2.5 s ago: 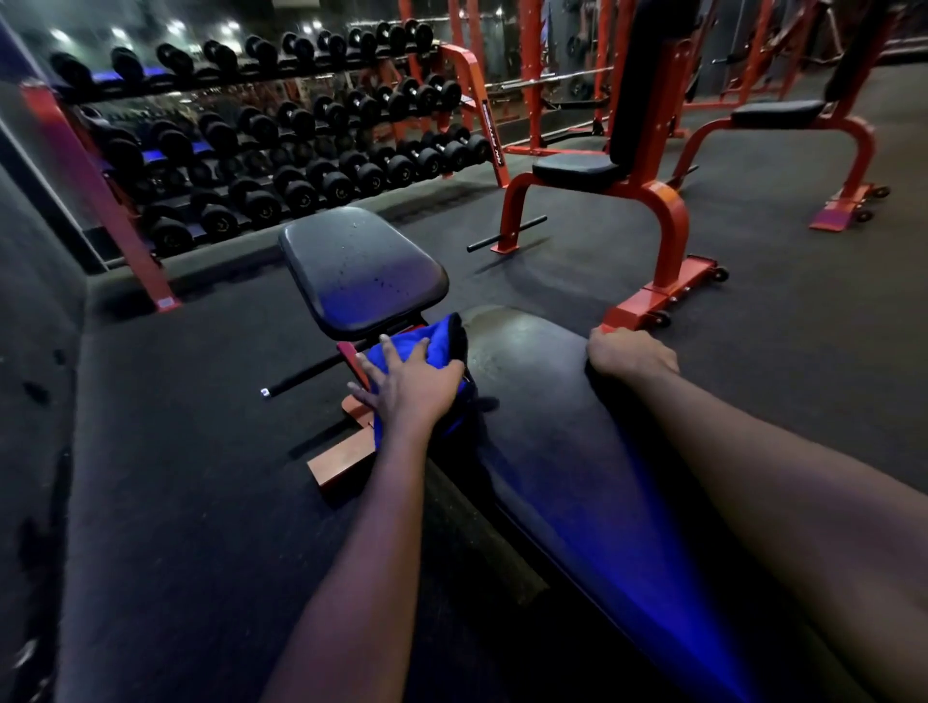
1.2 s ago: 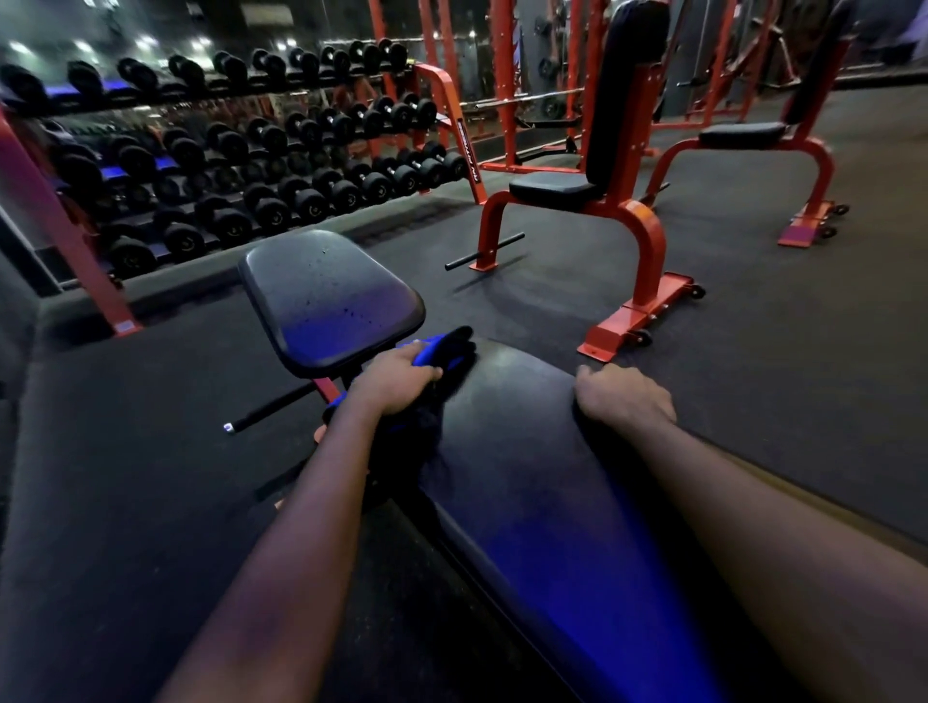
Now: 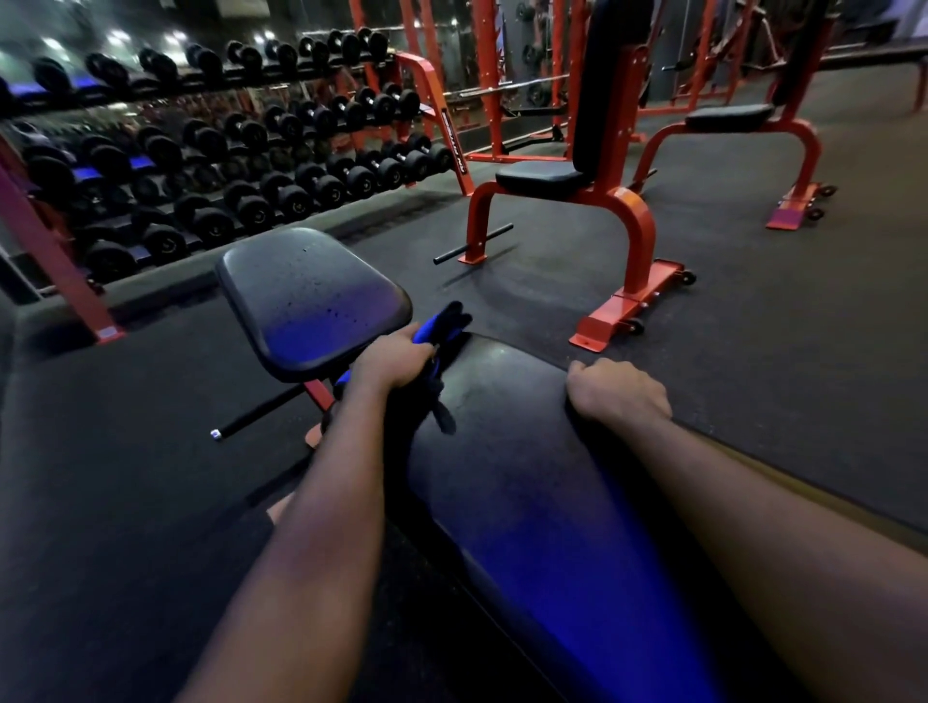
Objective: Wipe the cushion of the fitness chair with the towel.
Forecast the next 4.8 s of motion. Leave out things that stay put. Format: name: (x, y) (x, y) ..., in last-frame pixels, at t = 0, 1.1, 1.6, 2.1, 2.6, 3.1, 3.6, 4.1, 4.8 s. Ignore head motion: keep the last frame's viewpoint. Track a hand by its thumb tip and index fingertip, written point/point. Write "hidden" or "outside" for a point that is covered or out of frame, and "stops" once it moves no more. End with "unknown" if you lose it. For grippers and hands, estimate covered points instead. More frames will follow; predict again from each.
blue towel with black trim: (420, 362) (351, 432) (347, 437) (355, 450) (370, 391) (355, 401) (386, 375) (420, 349) (412, 355)
left hand: (427, 352)/(432, 336) (373, 452)/(333, 426) (379, 412)/(301, 412) (368, 439)/(347, 424) (398, 365)/(393, 348) (372, 373)/(364, 373) (404, 356)/(392, 343) (441, 339)/(435, 323) (423, 350)/(421, 350)

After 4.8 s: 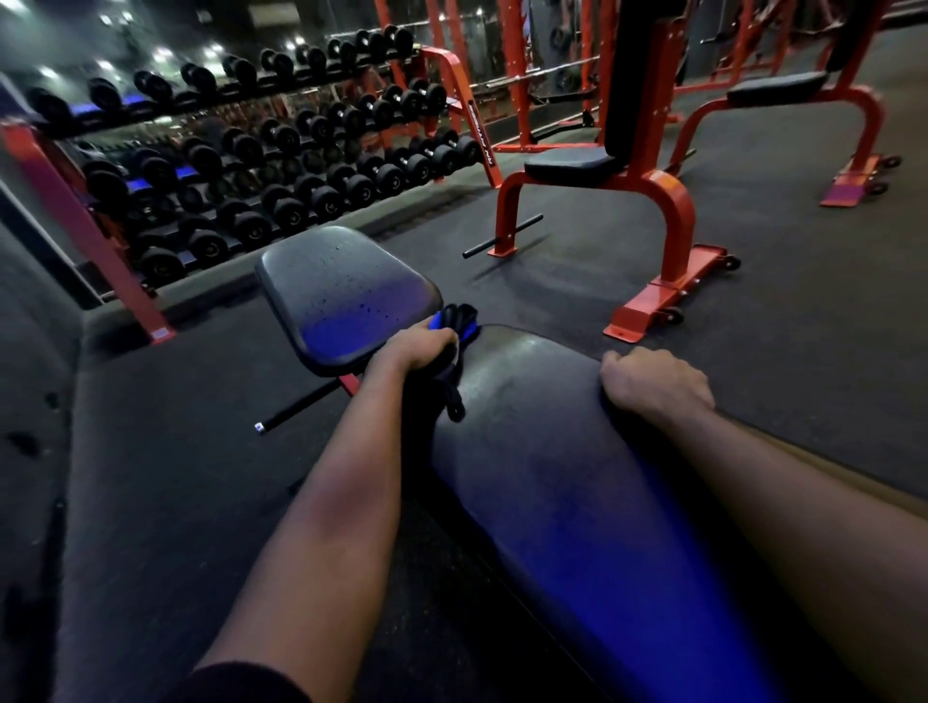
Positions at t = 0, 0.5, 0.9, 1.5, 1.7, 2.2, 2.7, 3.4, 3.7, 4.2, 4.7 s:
blue towel with black trim: (444, 348) (478, 400) (456, 396) (485, 336) (523, 334) (515, 339) (582, 357) (635, 382) (569, 358) (627, 375) (657, 397)
left hand: (454, 343)/(452, 342) (493, 338)/(476, 341) (357, 376)/(372, 374) (380, 374)/(376, 380) (381, 372)/(375, 377) (382, 372)/(378, 378) (381, 371)/(379, 378) (383, 366)/(384, 369) (459, 404)/(466, 400) (474, 416)/(482, 411) (475, 415)/(481, 411)
right hand: (620, 349)/(639, 365) (631, 338)/(636, 348) (418, 376)/(462, 342) (460, 330)/(470, 320) (504, 327)/(502, 322) (478, 327)/(485, 309) (551, 349)/(548, 321) (610, 372)/(608, 342) (537, 346)/(535, 320) (593, 365)/(589, 342) (632, 384)/(620, 349)

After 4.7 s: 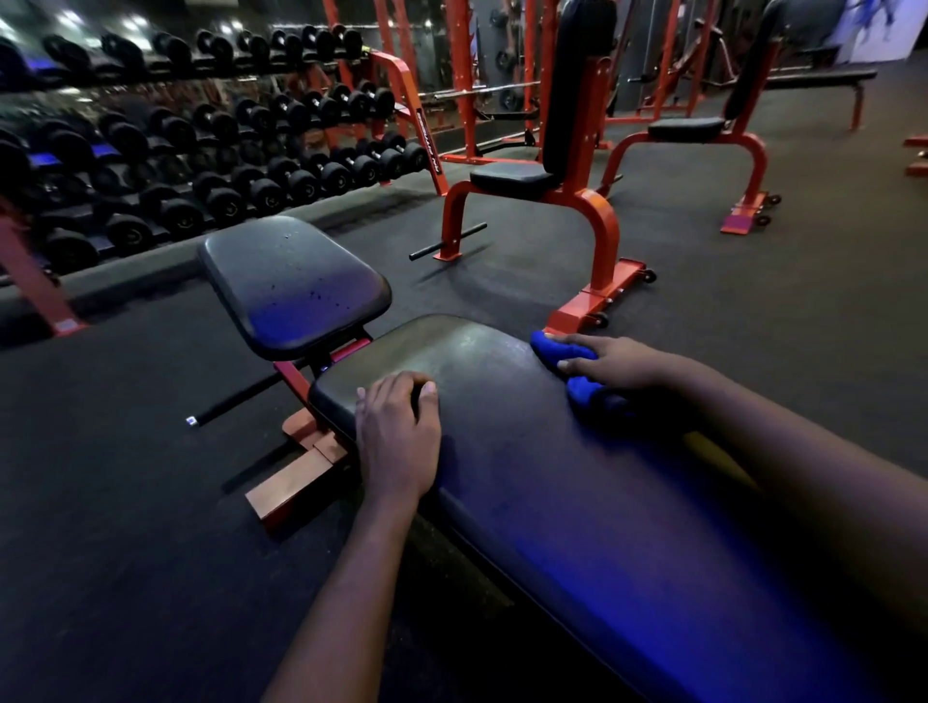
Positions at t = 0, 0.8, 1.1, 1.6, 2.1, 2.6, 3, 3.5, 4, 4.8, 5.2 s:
blue towel with black trim: (580, 374) (620, 392) (715, 429) (692, 427) (703, 433) (793, 475) outside outside outside outside outside
left hand: (425, 385)/(430, 383) (447, 392)/(451, 397) (540, 440)/(535, 429) (541, 444)/(532, 443) (531, 448)/(526, 445) (662, 537)/(636, 515) (661, 541)/(640, 520) (884, 691)/(817, 610) (887, 695)/(818, 612) outside/(839, 645) outside
right hand: (560, 362)/(551, 334) (599, 379)/(595, 349) (688, 419)/(671, 384) (671, 411)/(654, 377) (678, 410)/(674, 382) (746, 427)/(759, 419) outside outside outside outside outside

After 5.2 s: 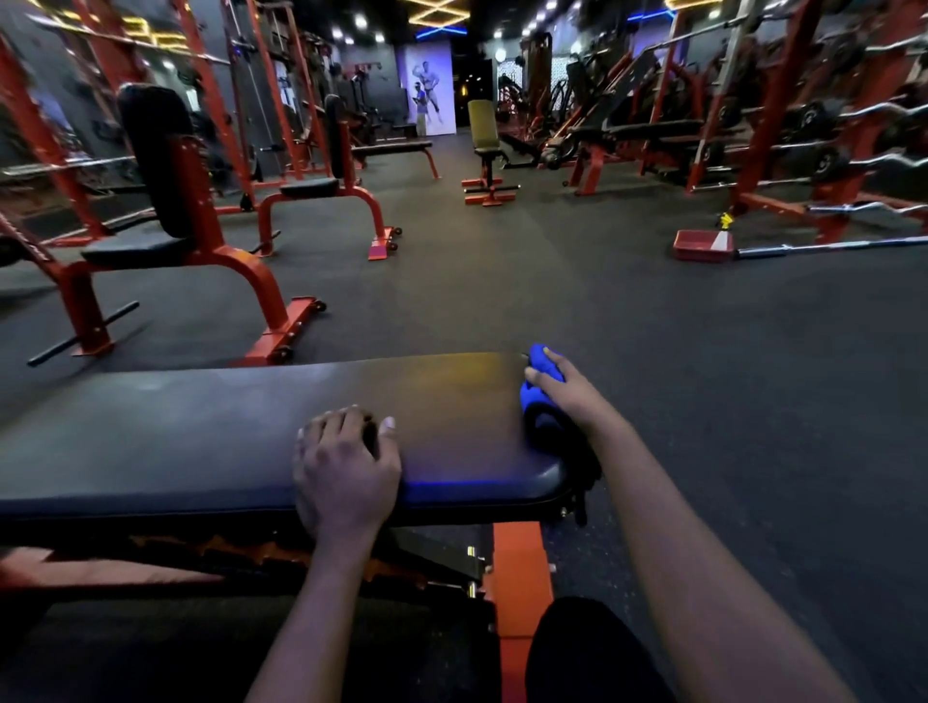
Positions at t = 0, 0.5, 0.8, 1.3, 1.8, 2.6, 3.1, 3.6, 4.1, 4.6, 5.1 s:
blue towel with black trim: (547, 401) (554, 433) (557, 416) (553, 408) (514, 472) (486, 474) (470, 469) (412, 471) (319, 472) (193, 486) (121, 488)
left hand: (383, 422)/(365, 420) (384, 428)/(367, 421) (385, 428)/(367, 420) (382, 426)/(363, 423) (321, 435)/(333, 413) (257, 481)/(253, 445) (254, 501)/(268, 455) (147, 509)/(147, 473) (99, 544)/(134, 486) outside/(1, 493) outside
right hand: (525, 375)/(539, 354) (539, 410)/(548, 374) (539, 401)/(542, 365) (536, 387)/(543, 357) (458, 487)/(456, 447) (480, 526)/(408, 506) (475, 530)/(407, 526) (414, 529)/(356, 535) (303, 526)/(210, 530) (164, 525)/(55, 529) (66, 536)/outside

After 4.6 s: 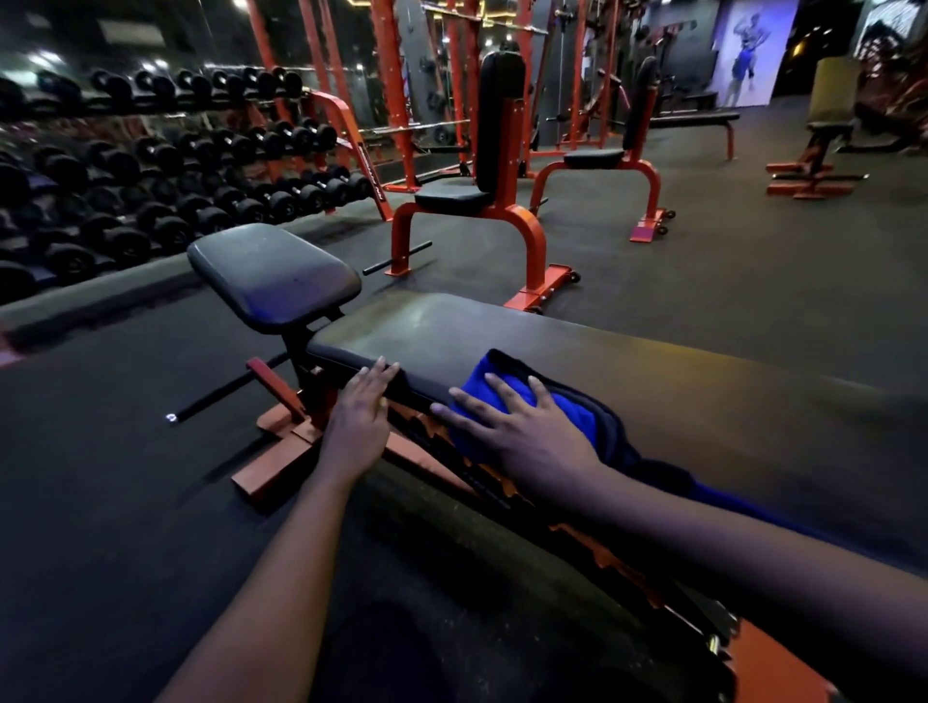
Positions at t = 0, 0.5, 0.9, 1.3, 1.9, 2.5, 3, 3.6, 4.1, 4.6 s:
blue towel with black trim: (531, 413) (469, 391) (480, 396) (501, 414) (413, 370) (352, 346) (336, 333) (379, 305) (367, 320) (352, 323)
left hand: (379, 403)/(396, 363) (350, 388)/(365, 355) (338, 387)/(351, 352) (336, 393)/(352, 354) (298, 372)/(308, 346) (259, 350)/(270, 329) (247, 339)/(246, 308) (249, 337)/(246, 307) (255, 337)/(247, 308) (246, 332)/(249, 308)
right hand: (500, 436)/(438, 405) (429, 412)/(389, 380) (444, 420)/(400, 391) (471, 450)/(427, 415) (374, 383)/(346, 357) (317, 366)/(299, 342) (292, 355)/(298, 348) (376, 296)/(370, 289) (373, 322)/(353, 306) (349, 310)/(331, 298)

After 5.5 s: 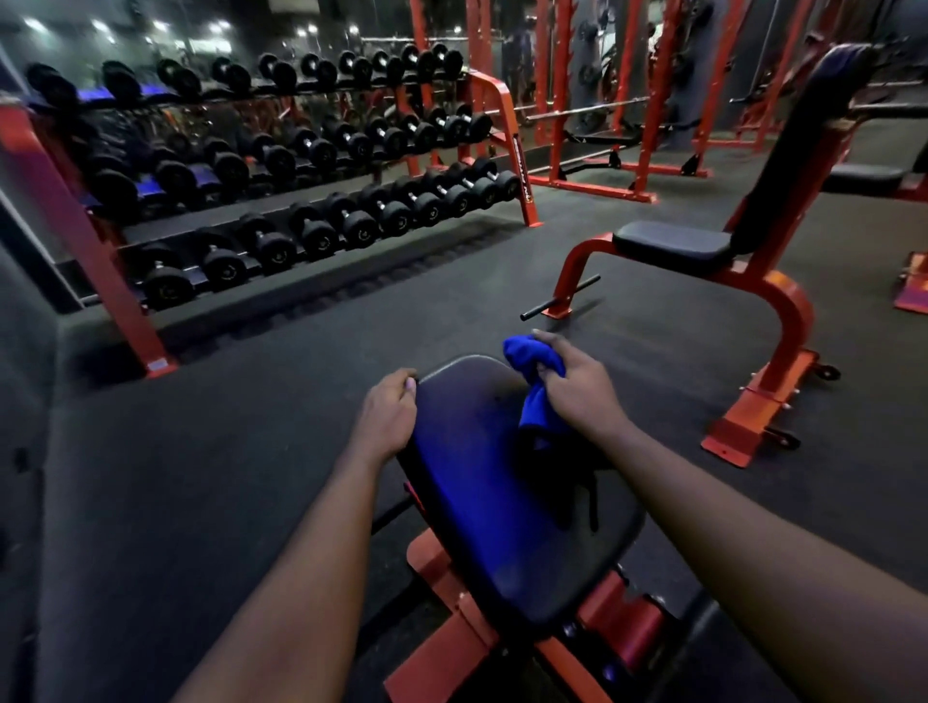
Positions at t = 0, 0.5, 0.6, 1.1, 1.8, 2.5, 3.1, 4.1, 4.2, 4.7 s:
blue towel with black trim: (542, 391) (508, 393) (503, 394) (502, 395) (494, 394) (499, 417) (520, 435) (569, 481) (583, 480) (564, 444)
left hand: (406, 381)/(415, 373) (400, 387)/(417, 391) (402, 388)/(418, 391) (416, 374)/(431, 378) stops
right hand: (541, 370)/(531, 335) (461, 369)/(468, 346) (454, 377)/(458, 354) (468, 368)/(477, 351) (459, 370)/(472, 353) (469, 408)/(471, 379) (489, 427)/(493, 397) (543, 463)/(554, 432) (565, 467)/(572, 437) (547, 406)/(566, 391)

